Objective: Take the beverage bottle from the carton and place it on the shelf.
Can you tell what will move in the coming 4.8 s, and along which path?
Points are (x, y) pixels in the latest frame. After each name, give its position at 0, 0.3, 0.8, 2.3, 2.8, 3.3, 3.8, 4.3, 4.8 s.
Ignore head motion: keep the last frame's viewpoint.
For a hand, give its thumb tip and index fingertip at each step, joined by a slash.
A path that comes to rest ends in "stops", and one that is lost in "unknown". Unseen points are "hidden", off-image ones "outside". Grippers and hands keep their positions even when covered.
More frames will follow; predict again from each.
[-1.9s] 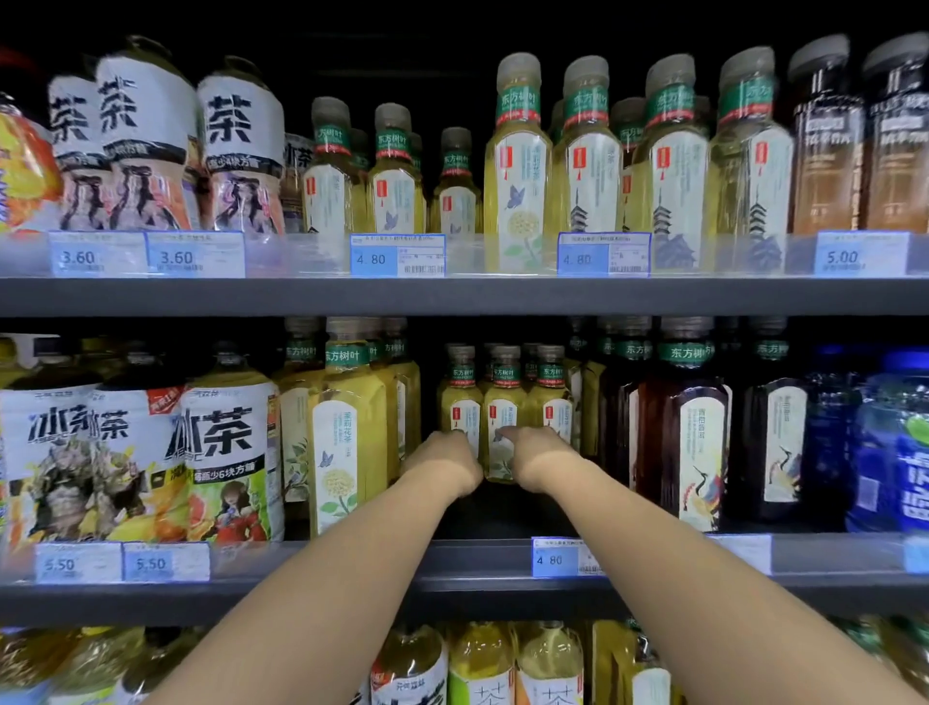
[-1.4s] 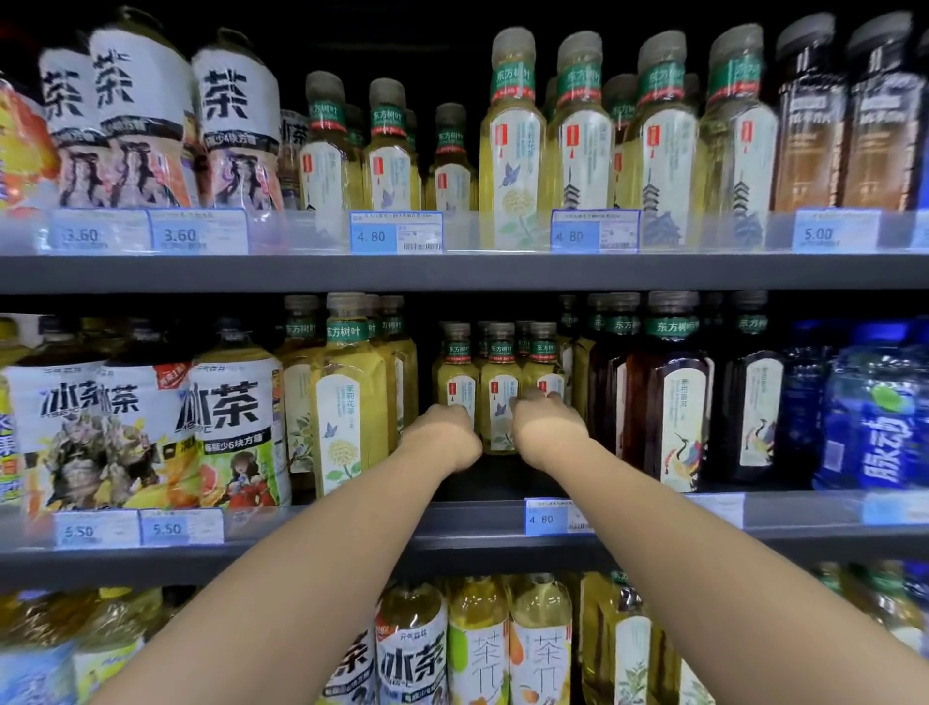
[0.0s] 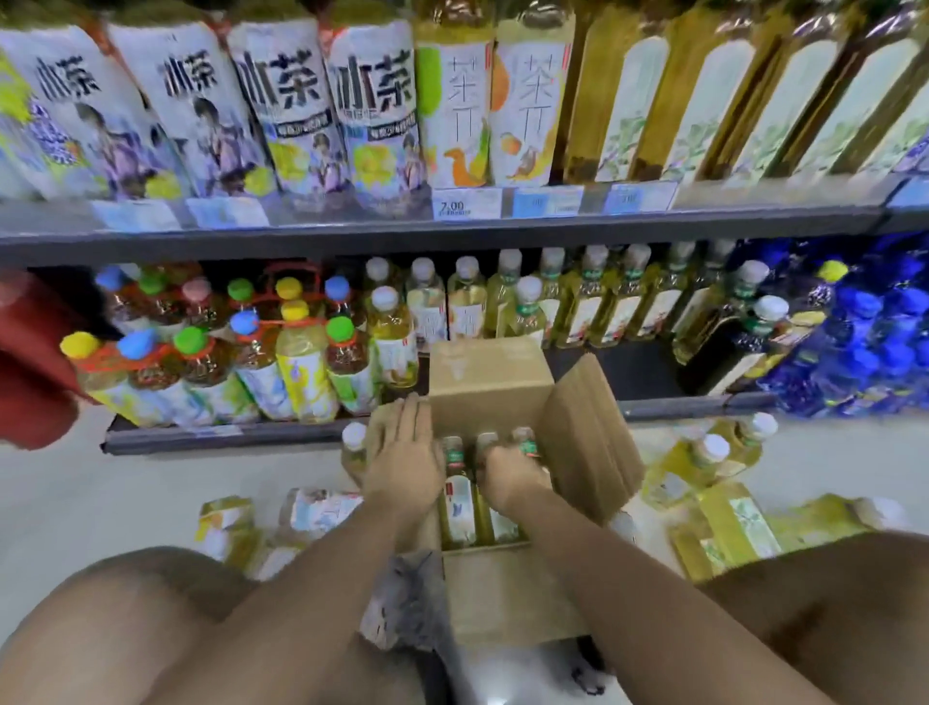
yellow tea bottle with green neck label: (459, 501) (459, 501) (457, 502) (428, 406) (417, 399) (446, 347) outside outside outside
yellow tea bottle with green neck label: (496, 512) (496, 512) (496, 512) (495, 499) (480, 504) (516, 393) outside outside outside
left hand: (435, 435)/(421, 394) (430, 437)/(419, 402) (432, 439)/(420, 404) (443, 431)/(408, 370) (435, 426)/(400, 369) (484, 388)/(421, 334) unknown
right hand: (484, 469)/(482, 469) (459, 468)/(458, 467) (440, 446)/(453, 450) (474, 469)/(492, 465) (457, 449)/(479, 454) (496, 362)/(514, 333) unknown

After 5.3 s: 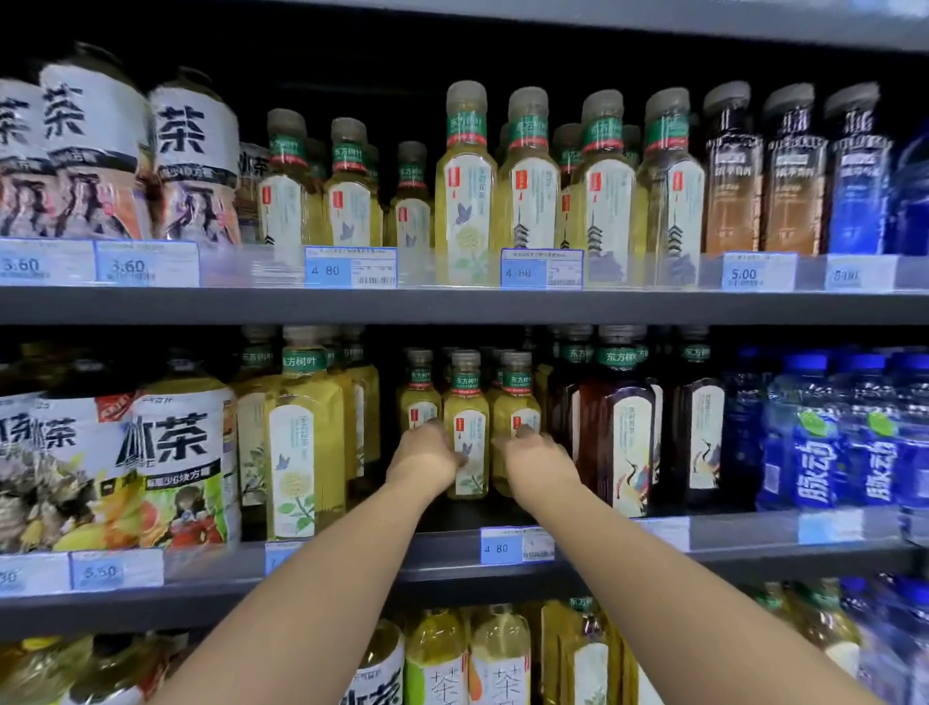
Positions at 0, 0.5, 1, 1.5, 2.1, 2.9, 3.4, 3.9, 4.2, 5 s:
left hand: (462, 454)/(447, 447) (477, 520)/(473, 541) outside outside outside outside outside outside outside outside
right hand: (530, 479)/(505, 445) (543, 557)/(531, 529) outside outside outside outside outside outside outside outside

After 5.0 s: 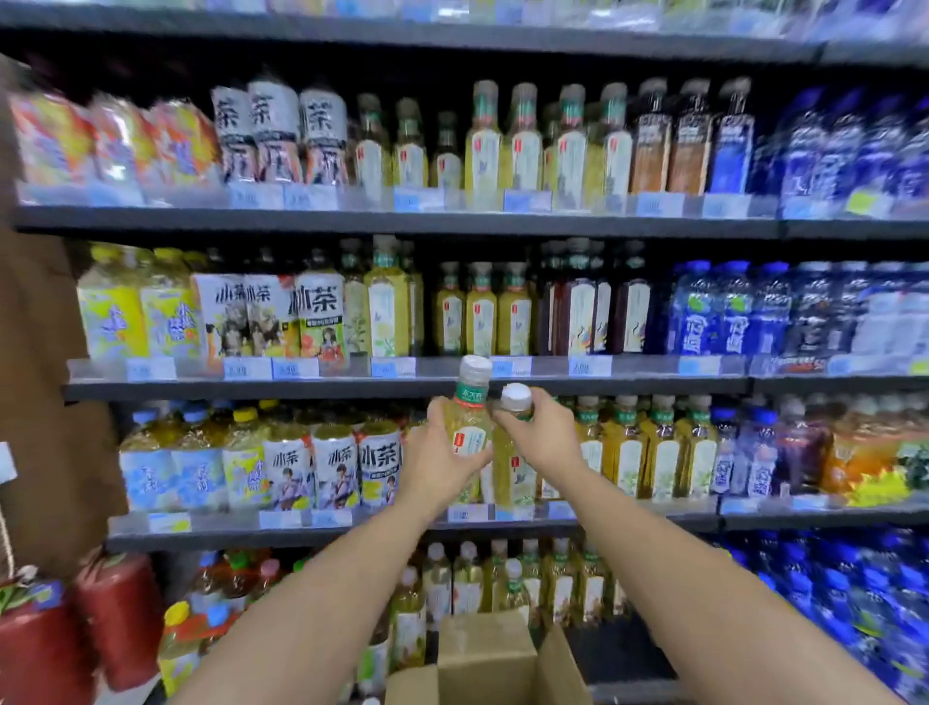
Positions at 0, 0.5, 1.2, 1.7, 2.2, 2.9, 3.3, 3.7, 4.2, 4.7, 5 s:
yellow tea bottle with green neck label: (466, 433) (455, 308) (451, 320) stops
yellow tea bottle with green neck label: (514, 455) (500, 301) (513, 320) (525, 323) stops
yellow tea bottle with green neck label: outside outside outside outside outside outside outside outside outside (484, 662) (442, 643)
left hand: (495, 449)/(454, 406) (480, 319)/(445, 281) (467, 326)/(430, 300) (449, 339)/(441, 335) (474, 327)/(464, 328) (453, 611)/(454, 597) outside/(441, 695) outside/(447, 693) (444, 704)/outside (507, 688)/(468, 634) (466, 668)/(429, 614)
right hand: (496, 412)/(513, 405) (487, 264)/(504, 255) (492, 321)/(528, 295) (513, 324)/(546, 291) (502, 328)/(516, 318) (509, 617)/(509, 609) outside outside outside (474, 605)/(484, 622) (457, 595)/(461, 602)

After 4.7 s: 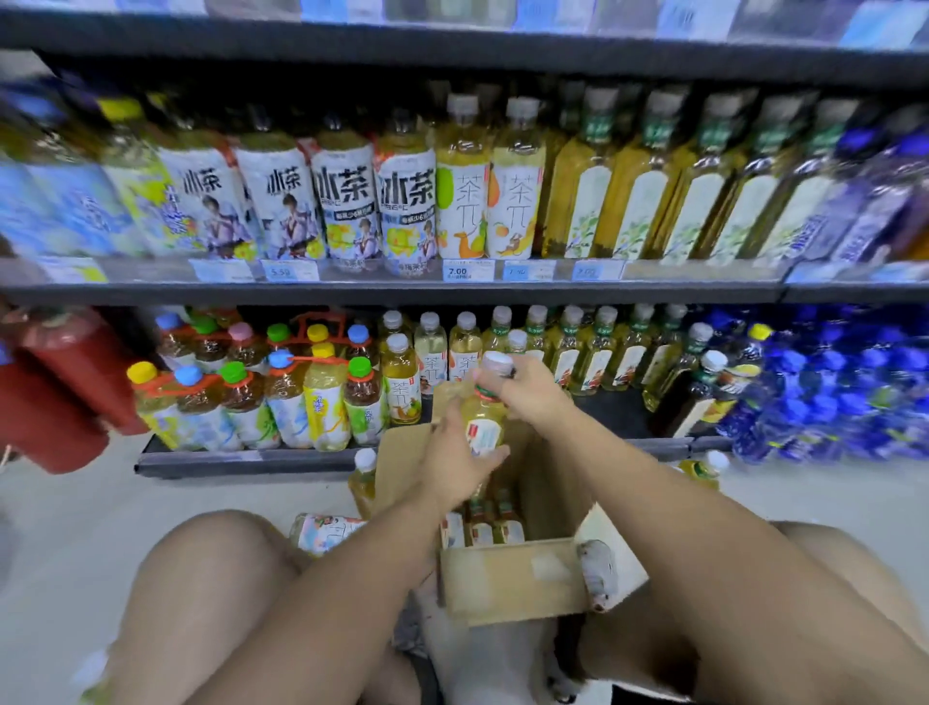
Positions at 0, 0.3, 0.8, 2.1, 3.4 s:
yellow tea bottle with green neck label: (483, 424) (436, 408) (421, 424) (496, 272) outside
yellow tea bottle with green neck label: (453, 528) (453, 528) (453, 528) (544, 345) outside
left hand: (509, 449)/(466, 399) (464, 431)/(420, 378) (440, 448)/(408, 407) (519, 324)/(471, 231) outside
right hand: (475, 370)/(486, 388) (455, 357)/(459, 366) (446, 497)/(456, 498) (519, 292)/(526, 264) outside

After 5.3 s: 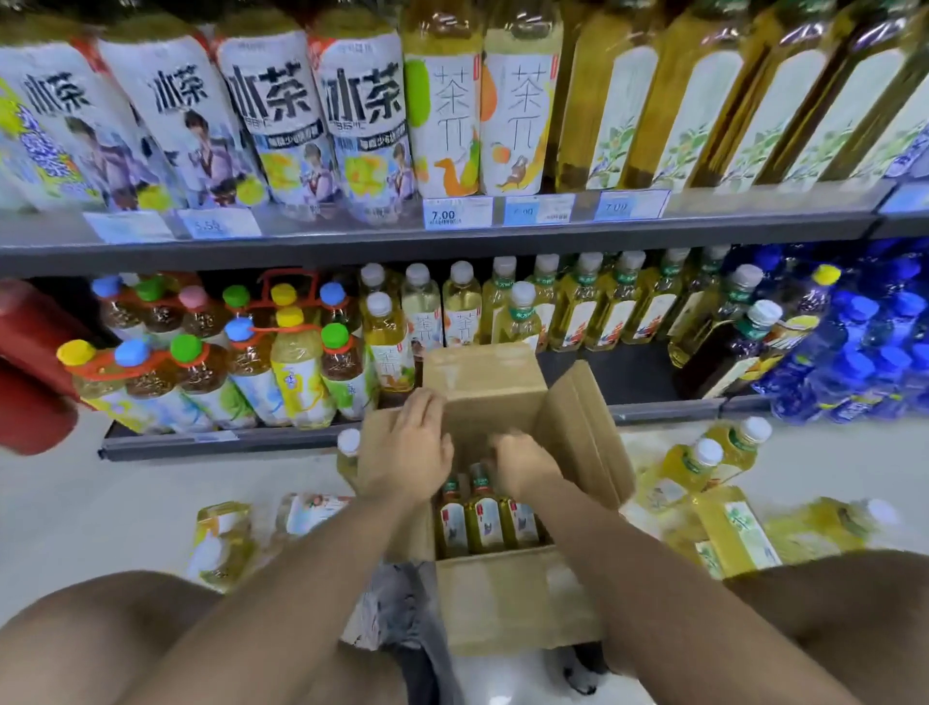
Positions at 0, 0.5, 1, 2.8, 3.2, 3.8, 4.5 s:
yellow tea bottle with green neck label: (453, 523) (453, 523) (453, 518) (426, 395) (428, 382) (445, 368) hidden
yellow tea bottle with green neck label: (485, 517) (485, 517) (485, 517) (485, 517) (478, 512) (502, 446) hidden
left hand: (447, 430)/(441, 393) (432, 439)/(416, 388) (434, 440)/(416, 393) (440, 412)/(417, 353) (441, 398)/(420, 342) (500, 383)/(445, 319) unknown

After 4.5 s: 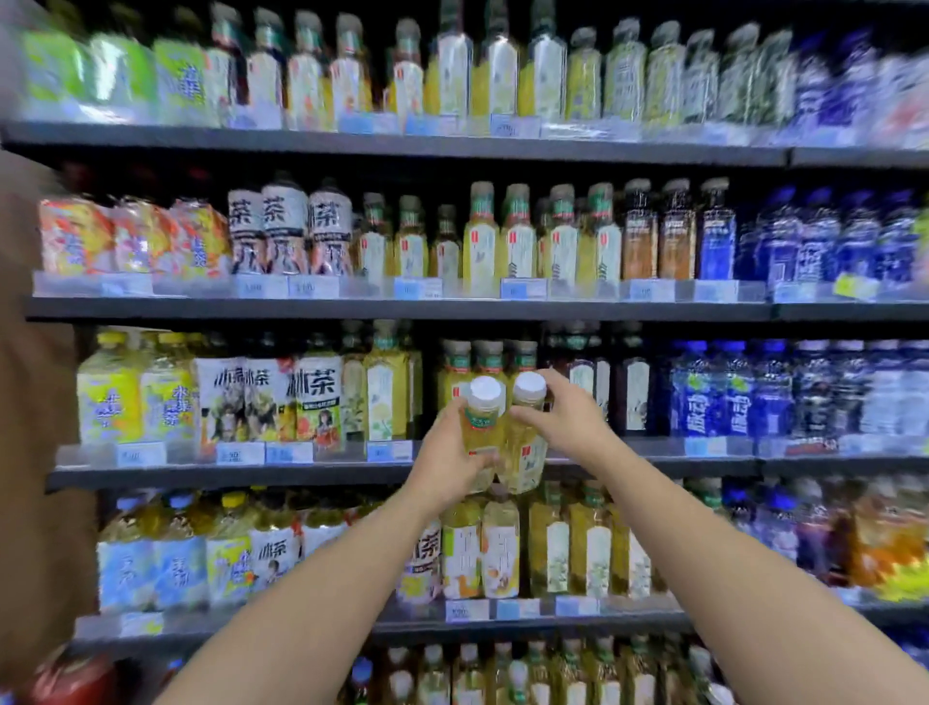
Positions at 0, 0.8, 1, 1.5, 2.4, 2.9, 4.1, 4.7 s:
yellow tea bottle with green neck label: (480, 433) (498, 398) (499, 399) (499, 385) stops
yellow tea bottle with green neck label: (524, 436) (532, 399) stops
yellow tea bottle with green neck label: outside outside outside outside outside outside (486, 572) (457, 388)
left hand: (504, 456)/(476, 405) (521, 399)/(495, 382) (514, 401)/(487, 374) (519, 438)/(508, 424) outside outside (513, 610)/(473, 545) (455, 394)/(445, 365)
right hand: (510, 409)/(524, 382) (524, 367)/(540, 357) (526, 370)/(540, 359) (536, 439)/(539, 427) unknown

